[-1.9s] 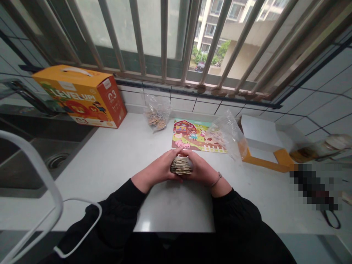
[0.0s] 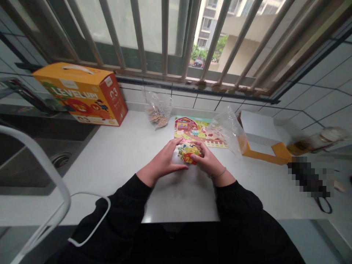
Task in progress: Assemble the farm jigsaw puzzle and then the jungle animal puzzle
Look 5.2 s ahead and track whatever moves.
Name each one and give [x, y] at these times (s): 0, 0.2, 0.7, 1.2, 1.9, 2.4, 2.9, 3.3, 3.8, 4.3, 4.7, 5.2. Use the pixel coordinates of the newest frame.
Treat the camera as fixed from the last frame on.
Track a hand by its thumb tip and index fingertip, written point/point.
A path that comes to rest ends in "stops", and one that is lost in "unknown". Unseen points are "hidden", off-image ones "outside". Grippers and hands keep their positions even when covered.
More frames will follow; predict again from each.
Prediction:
stack of jungle puzzle pieces: [189, 153] [186, 157] [182, 158] [181, 158] [184, 158] [195, 158] [206, 160] [208, 160] [209, 160] [202, 159] [200, 158] [197, 158]
red and yellow puzzle piece: hidden hidden hidden hidden hidden hidden hidden [262, 186] [272, 191] stops
left hand: [188, 169]/[186, 140] [190, 169]/[190, 146] [184, 170]/[186, 149] [182, 165]/[185, 153] [181, 167]/[184, 152] [183, 170]/[189, 162] [183, 168]/[188, 162] stops
right hand: [190, 156]/[190, 144] [188, 153]/[182, 147] [184, 153]/[184, 151] [177, 160]/[178, 148] [192, 155]/[193, 148] [216, 157]/[219, 149] [240, 165]/[247, 161] [225, 170]/[227, 159] [235, 166]/[238, 158] [207, 170]/[205, 157] [214, 167]/[217, 156] [218, 148]/[220, 140]

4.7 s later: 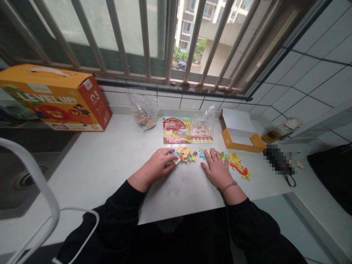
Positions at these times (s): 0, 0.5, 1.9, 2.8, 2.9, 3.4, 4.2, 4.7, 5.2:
stack of jungle puzzle pieces: [190, 155] [187, 155] [200, 155] [188, 154] [185, 154] [186, 152] [187, 153] [174, 166] [179, 169]
left hand: [174, 164]/[178, 160] [174, 165]/[178, 160] [173, 165]/[178, 160] [173, 164]/[178, 160] [174, 164]/[178, 160] [173, 164]/[178, 159] [172, 164]/[178, 160] [170, 171]/[181, 159] [172, 174]/[184, 164]
right hand: [203, 162]/[205, 152] [205, 144]/[206, 137] [229, 164]/[232, 153] [189, 166]/[191, 152] [186, 166]/[187, 152] [184, 168]/[182, 155] [209, 176]/[209, 167] [175, 190]/[175, 168] [179, 192]/[175, 174]

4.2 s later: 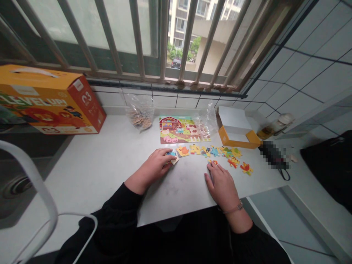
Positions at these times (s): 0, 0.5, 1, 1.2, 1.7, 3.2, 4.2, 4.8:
stack of jungle puzzle pieces: [184, 152] [172, 166] [177, 169] [177, 168] [177, 170] [170, 168] [164, 164] [143, 157]
blue and cream puzzle piece: hidden hidden hidden [187, 169] [205, 168] [217, 164] [218, 167] [218, 167]
green and teal puzzle piece: hidden hidden hidden hidden [185, 169] [193, 167] stops
left hand: [170, 164]/[176, 160] [168, 171]/[178, 158] [170, 174]/[181, 163] [170, 175]/[180, 164] [171, 174]/[180, 169] [168, 173]/[174, 160] [164, 169]/[164, 155] [133, 159]/[125, 146]
right hand: [207, 174]/[207, 166] [174, 190]/[173, 168] [178, 192]/[173, 174] [183, 189]/[178, 173] [184, 190]/[179, 173] [220, 158]/[226, 152] [170, 183]/[169, 165] [150, 176]/[150, 159]

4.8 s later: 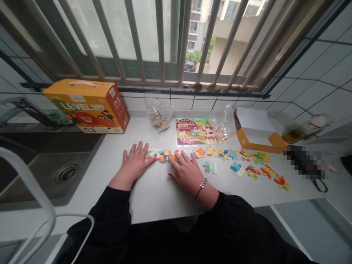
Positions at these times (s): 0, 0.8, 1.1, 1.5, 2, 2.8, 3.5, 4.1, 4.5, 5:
stack of jungle puzzle pieces: [162, 155] [156, 146] [156, 146] [158, 145] [160, 146] [172, 163] [173, 168] [169, 168] [168, 167] [178, 167]
left hand: [153, 156]/[146, 145] [144, 149]/[141, 141] [144, 148]/[136, 140] [154, 153]/[153, 143] [159, 153]/[158, 142] [169, 159]/[173, 150] [145, 173]/[150, 164] [156, 178]/[162, 170] [142, 169]/[136, 159] [151, 173]/[153, 162]
right hand: [169, 173]/[169, 158] [161, 161]/[164, 146] [161, 162]/[165, 147] [162, 158]/[167, 148] [163, 160]/[166, 149] [174, 173]/[173, 159] [178, 175]/[176, 167] [174, 178]/[171, 174] [175, 178]/[171, 172] [182, 170]/[182, 172]

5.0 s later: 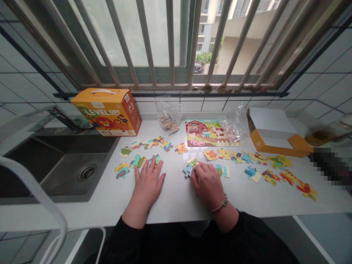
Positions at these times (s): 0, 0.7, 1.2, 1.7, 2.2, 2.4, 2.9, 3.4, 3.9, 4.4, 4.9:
stack of jungle puzzle pieces: [189, 169] [193, 166] [182, 174] [167, 167] [166, 160] stops
yellow puzzle piece with orange stripes: [290, 178] [290, 178] [290, 178] [290, 178] [290, 178] [290, 178] [290, 178] [290, 178] [290, 178] [290, 178] [285, 172]
left hand: [163, 174]/[164, 163] [166, 175]/[167, 162] [175, 188]/[183, 181] [166, 175]/[168, 174] [170, 179]/[174, 174] [169, 178]/[171, 170] [171, 178]/[165, 186] stops
right hand: [194, 172]/[193, 174] [195, 171]/[194, 167] [184, 183]/[178, 175] [186, 179]/[185, 169] [188, 176]/[190, 166] [190, 175]/[192, 164] [189, 176]/[191, 164] [190, 187]/[191, 169] [215, 206]/[208, 197] [291, 175]/[297, 172] [281, 171]/[288, 170]

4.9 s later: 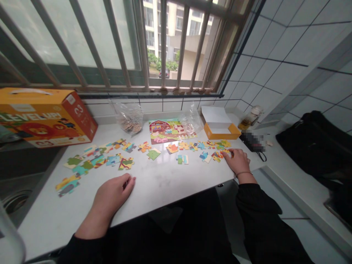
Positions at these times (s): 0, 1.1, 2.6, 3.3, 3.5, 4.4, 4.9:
yellow puzzle piece with orange stripes: [225, 153] [229, 151] [163, 174] [156, 178] [157, 177] [157, 178] [159, 180]
red and yellow puzzle piece: [237, 161] [237, 161] [237, 161] [233, 161] [232, 162] [229, 169] [185, 184]
left hand: [133, 179]/[126, 189] [134, 179]/[126, 189] [134, 180]/[126, 190] [144, 185]/[146, 184] [152, 188]/[156, 180] [152, 186]/[156, 181] [153, 188]/[159, 186]
right hand: [224, 153]/[229, 151] [232, 153]/[233, 148] [169, 171]/[170, 165] [227, 164]/[231, 161] [228, 165]/[231, 164] [228, 173]/[230, 168] [188, 191]/[185, 181]

